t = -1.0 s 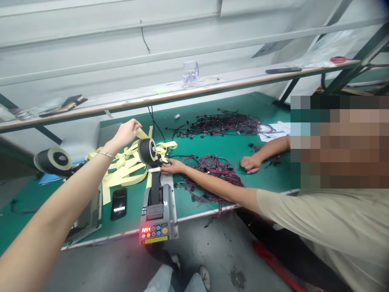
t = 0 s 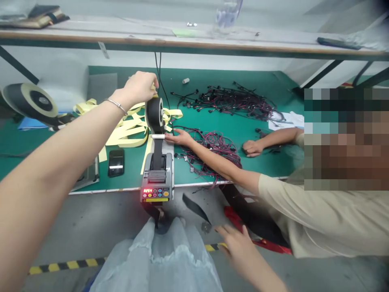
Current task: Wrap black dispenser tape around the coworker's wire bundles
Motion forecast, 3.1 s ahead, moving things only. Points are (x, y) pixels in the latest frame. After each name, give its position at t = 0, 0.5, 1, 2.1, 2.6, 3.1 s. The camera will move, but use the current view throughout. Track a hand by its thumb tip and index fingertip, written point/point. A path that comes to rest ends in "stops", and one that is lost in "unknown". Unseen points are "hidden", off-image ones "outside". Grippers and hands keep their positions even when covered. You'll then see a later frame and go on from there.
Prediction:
yellow tape backing strip: (154, 92) (154, 95) (141, 118) stops
cut strip of black tape: (196, 208) (203, 195) hidden (175, 230) (172, 209) (170, 206)
left hand: (156, 91)/(154, 88) (155, 91)/(149, 88) (184, 175)/(183, 160) (173, 225)/(173, 227) (171, 203)/(172, 208) (164, 220)/(163, 219)
right hand: (226, 244)/(211, 226) (199, 207)/(193, 196) (200, 219)/(193, 216) (179, 227)/(179, 199) (167, 164)/(166, 163) (169, 200)/(172, 195)

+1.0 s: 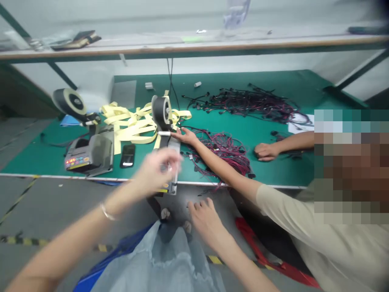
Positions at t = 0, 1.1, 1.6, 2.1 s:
cut strip of black tape: hidden (174, 223) (172, 203) (170, 200)
left hand: (177, 163)/(178, 150) (171, 218)/(172, 220) (173, 198)/(174, 203) (165, 213)/(165, 213)
right hand: (197, 213)/(191, 210) (176, 220)/(180, 195) (170, 159)/(171, 159) (170, 194)/(174, 190)

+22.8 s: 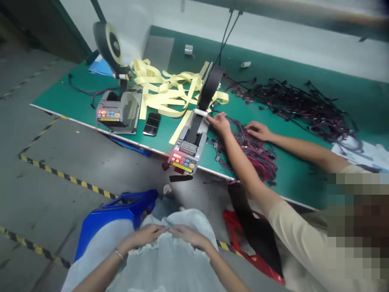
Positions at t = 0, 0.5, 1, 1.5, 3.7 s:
cut strip of black tape: hidden hidden hidden (175, 176) (184, 283)
left hand: (168, 229)/(167, 235) (168, 181)/(170, 180) (169, 170)/(177, 169) (170, 173)/(174, 172) (191, 257)/(200, 243)
right hand: (178, 221)/(178, 222) (194, 193)/(197, 183) (191, 162)/(198, 150) (193, 167)/(197, 158) unknown

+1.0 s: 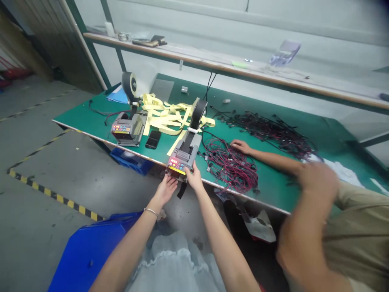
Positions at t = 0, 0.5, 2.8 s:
cut strip of black tape: hidden (171, 179) (177, 264)
left hand: (167, 175)/(173, 175) (168, 176)/(170, 175) (184, 240)/(191, 227)

